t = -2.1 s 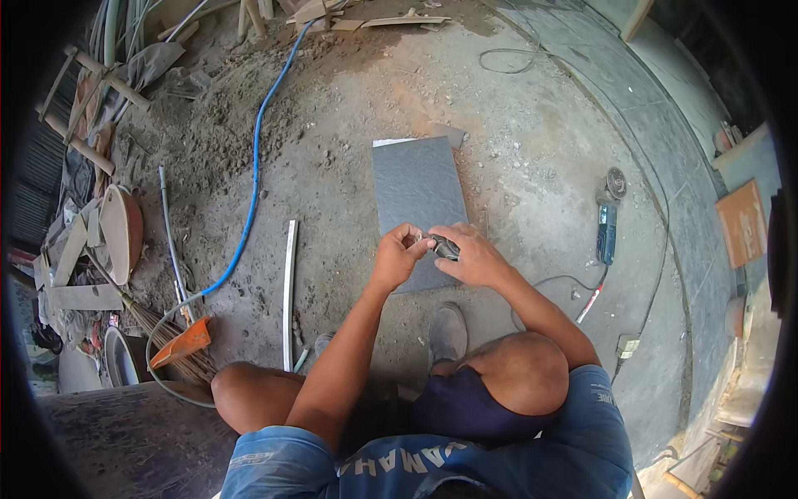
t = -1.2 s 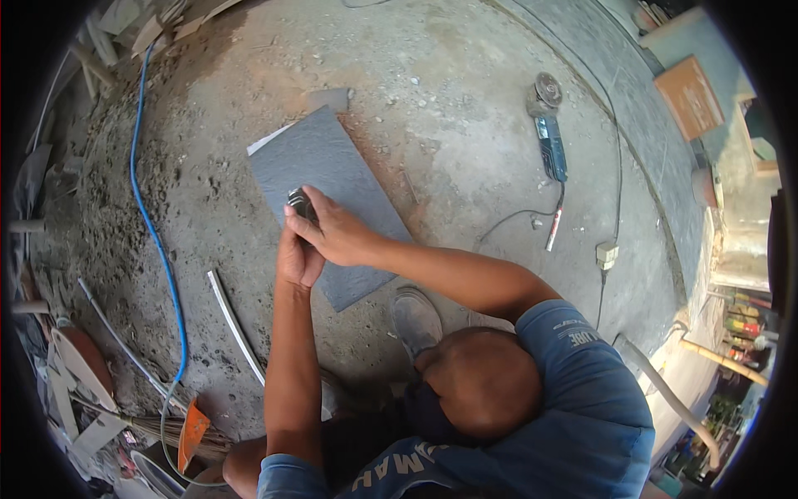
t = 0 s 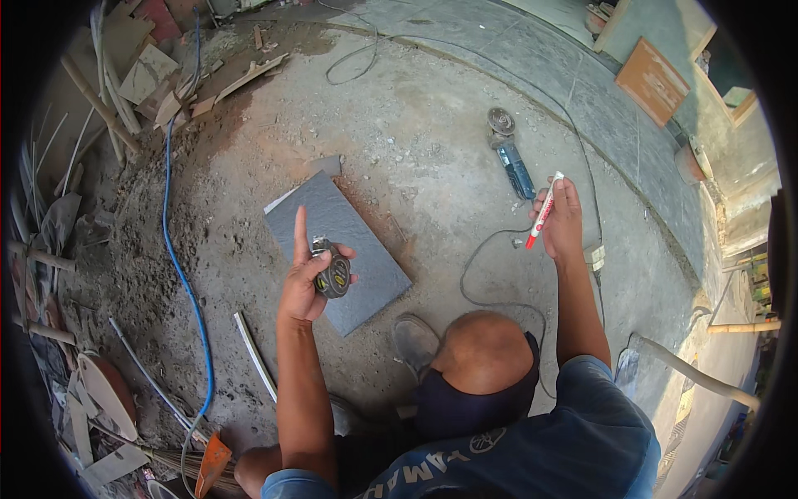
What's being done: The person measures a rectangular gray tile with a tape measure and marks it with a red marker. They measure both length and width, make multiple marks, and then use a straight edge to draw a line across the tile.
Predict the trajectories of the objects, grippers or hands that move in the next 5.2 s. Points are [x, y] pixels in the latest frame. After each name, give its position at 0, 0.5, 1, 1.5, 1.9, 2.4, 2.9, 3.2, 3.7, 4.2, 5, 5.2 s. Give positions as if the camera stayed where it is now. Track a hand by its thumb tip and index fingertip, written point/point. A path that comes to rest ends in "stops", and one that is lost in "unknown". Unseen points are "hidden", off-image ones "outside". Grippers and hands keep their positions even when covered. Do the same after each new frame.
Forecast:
tape measure with yellow blade: [332, 272] [334, 280] [328, 256] [329, 268] [314, 275] [320, 272] [309, 277] [305, 263] [314, 259] [306, 269] [310, 266] [311, 264]
white marker with red print: [545, 208] [257, 198] [300, 204] [303, 192] [281, 244] [293, 238] [292, 260] [290, 238] [276, 254] [286, 255] stops
red marker cap: [530, 242] [302, 256] [330, 249] [290, 235] hidden hidden hidden [269, 231] [271, 227] [269, 234] [268, 229] [270, 228]
left hand: [330, 252]/[317, 213] [324, 246]/[341, 242] [347, 239]/[351, 246] [304, 225]/[329, 231] [282, 222]/[317, 219] [284, 218]/[326, 224] [301, 228]/[314, 232] [285, 215]/[299, 219] [289, 210]/[302, 214] [295, 222]/[303, 225] [294, 214]/[303, 226] [295, 216]/[303, 221]
right hand: [558, 181]/[548, 180] [244, 171]/[259, 191] [304, 144]/[323, 188] [318, 182]/[323, 175] [311, 249]/[288, 212] [309, 226]/[296, 201] [316, 241]/[289, 219] [314, 220]/[300, 196] [305, 225]/[271, 199] [310, 232]/[283, 203] [306, 227]/[284, 204] [306, 226]/[284, 203]

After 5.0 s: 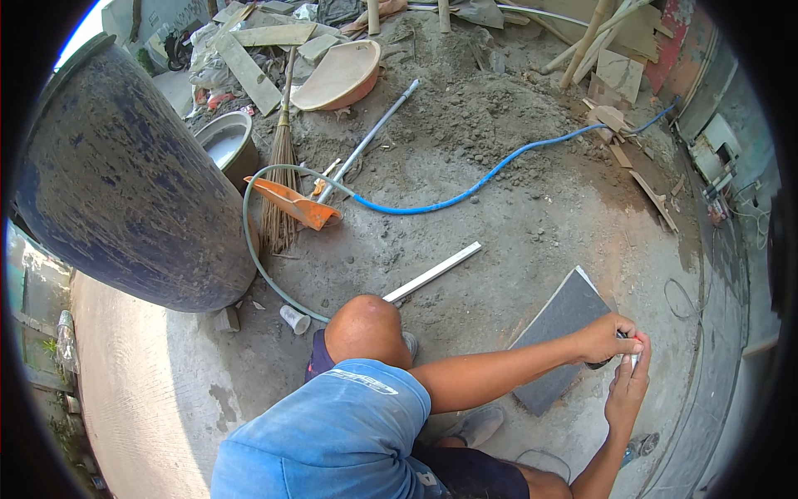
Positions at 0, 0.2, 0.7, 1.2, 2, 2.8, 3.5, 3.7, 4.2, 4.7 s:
tape measure with yellow blade: [598, 362] [599, 361] [597, 358] [596, 362] [592, 359] [587, 358] [613, 326] [611, 329] [615, 331] [603, 342]
red marker cap: [640, 339] [639, 339] [633, 348] [628, 353] [631, 356] [624, 356] [626, 338] stops
left hand: [639, 350]/[627, 353] [638, 349]/[630, 352] [638, 336]/[631, 353] [633, 338]/[628, 358] [635, 349]/[631, 354] [626, 350]/[627, 356] [628, 338]/[624, 335] stops
right hand: [630, 358]/[639, 334] [629, 357]/[639, 333] [627, 359]/[638, 335] [623, 359]/[632, 335] [625, 358]/[631, 340] [615, 360]/[626, 336] [620, 356]/[627, 356] stops

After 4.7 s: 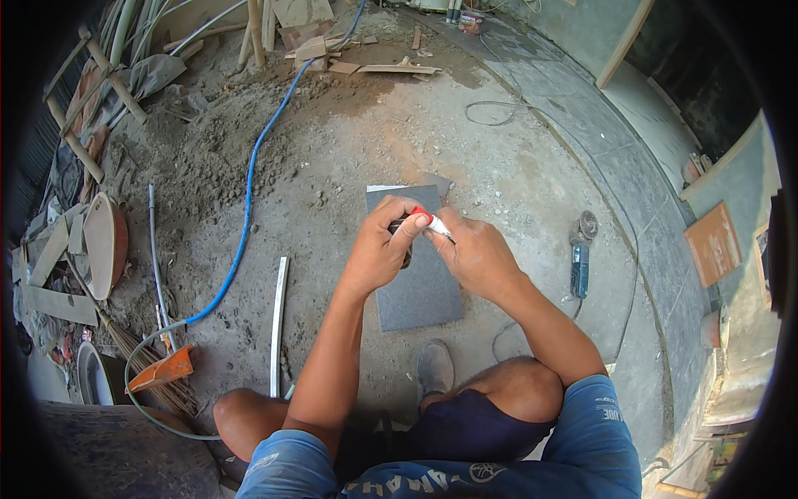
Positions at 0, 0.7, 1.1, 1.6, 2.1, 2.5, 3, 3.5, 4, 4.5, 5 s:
tape measure with yellow blade: [401, 243] [353, 264] [361, 318] [373, 304] [390, 281] [389, 279] [326, 251] [316, 223] [310, 214] [318, 204] [337, 204]
white marker with red print: [440, 227] [479, 230] [466, 300] [470, 292] [464, 261] [443, 259] [496, 226] [496, 201] [476, 185] [444, 188] [444, 188]
red marker cap: [421, 215] [468, 213] [460, 288] [465, 279] [455, 244] [433, 228] [503, 193] [527, 207] [494, 200] [446, 197] [445, 200]
left hand: [425, 217]/[421, 215] [367, 228]/[359, 232] [376, 294]/[370, 296] [387, 288]/[375, 277] [405, 273]/[396, 267] [415, 265]/[405, 259] [351, 235]/[344, 244] [336, 211]/[332, 219] [333, 205]/[326, 214] [335, 205]/[325, 214] [365, 196]/[347, 210]
right hand: [430, 235]/[443, 224] [461, 234]/[469, 234] [451, 302]/[458, 305] [459, 300]/[465, 294] [445, 268]/[448, 262] [419, 260]/[418, 248] [480, 210]/[479, 207] [510, 190]/[488, 194] [467, 174]/[462, 173] [431, 182]/[437, 178] [432, 182]/[437, 178]

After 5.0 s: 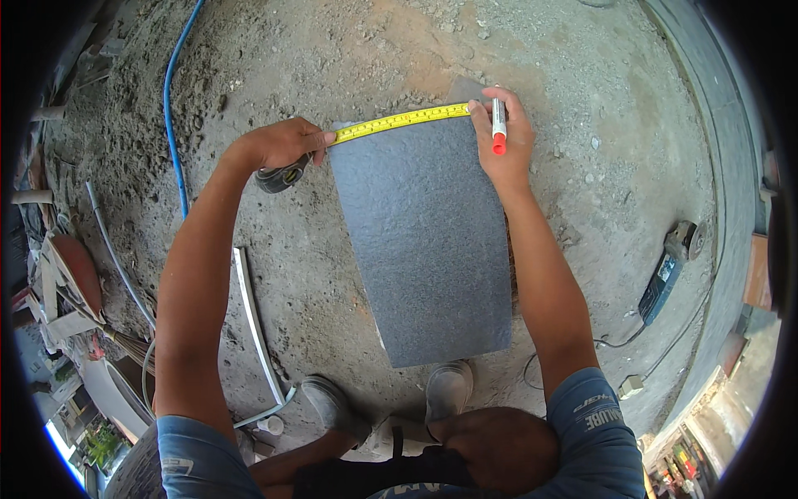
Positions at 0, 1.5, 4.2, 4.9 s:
white marker with red print: [499, 120] [453, 57] [455, 64] [452, 65]
red marker cap: [499, 145] [480, 14] [486, 26] [481, 28]
right hand: [475, 105]/[486, 95] [416, 81]/[437, 88] [420, 87]/[435, 89] [420, 90]/[433, 89]

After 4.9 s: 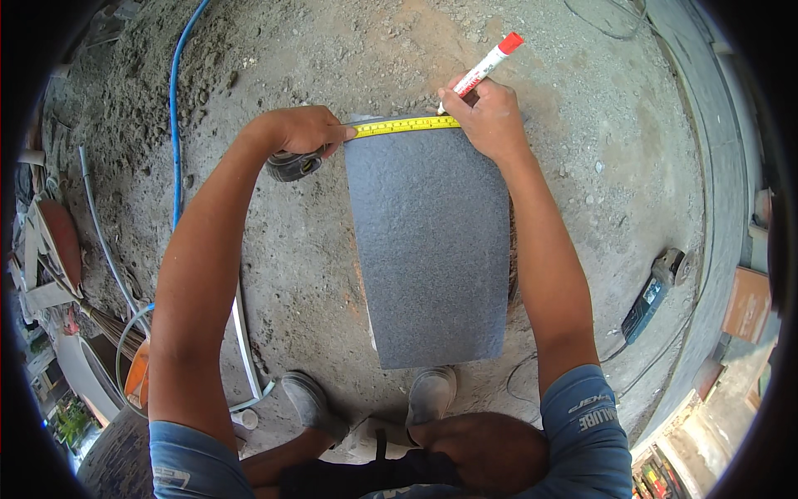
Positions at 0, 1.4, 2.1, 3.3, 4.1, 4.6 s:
tape measure with yellow blade: [294, 165] [295, 166] [295, 170] [461, 164] [530, 128] [524, 124]
white marker with red print: [478, 75] [491, 82] [537, 128] [486, 188] [531, 135] [526, 125]
red marker cap: [511, 44] [537, 65] [531, 164] [500, 228] [525, 168] [522, 155]
left hand: [357, 134]/[320, 157] [357, 135]/[320, 158] [358, 135]/[320, 159] [435, 140]/[455, 139] [325, 134]/[319, 127] [341, 124]/[341, 124]
right hand: [443, 94]/[454, 96] [450, 89]/[456, 92] [529, 103]/[531, 94] [459, 177]/[462, 146] [523, 125]/[525, 121] [530, 124]/[522, 120]

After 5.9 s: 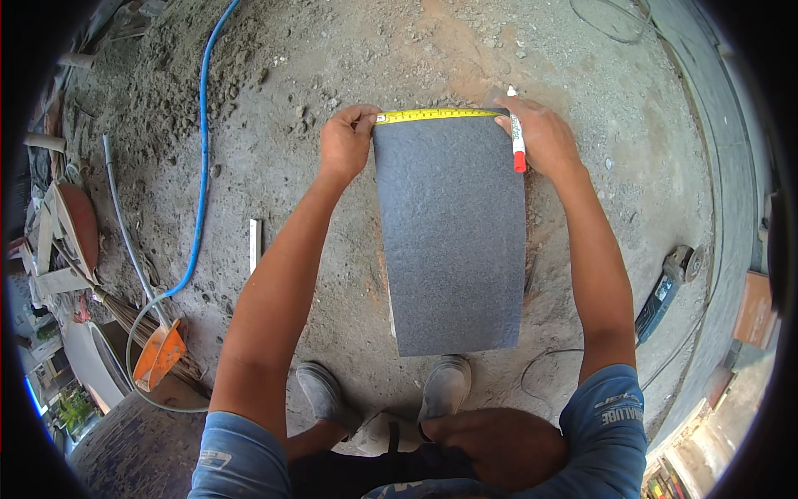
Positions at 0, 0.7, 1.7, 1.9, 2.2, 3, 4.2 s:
tape measure with yellow blade: [524, 124] [530, 133] [527, 135] [526, 135] [527, 133] [530, 135] [578, 154]
white marker with red print: [515, 126] [488, 131] [484, 134] [485, 136] [483, 133] [483, 134] [604, 148]
red marker cap: [520, 162] [536, 148] [529, 151] [532, 151] [527, 148] [528, 149] [615, 197]
left hand: [373, 115]/[377, 113] [375, 116]/[377, 115] [377, 115]/[380, 114] [377, 117]/[380, 115] [375, 116]/[378, 114] [376, 116]/[379, 115] [364, 64]/[369, 62]
right hand: [501, 120]/[503, 101] [451, 123]/[457, 117] [449, 126]/[454, 118] [450, 128]/[455, 120] [448, 125]/[453, 117] [449, 126]/[453, 117] [572, 126]/[574, 114]

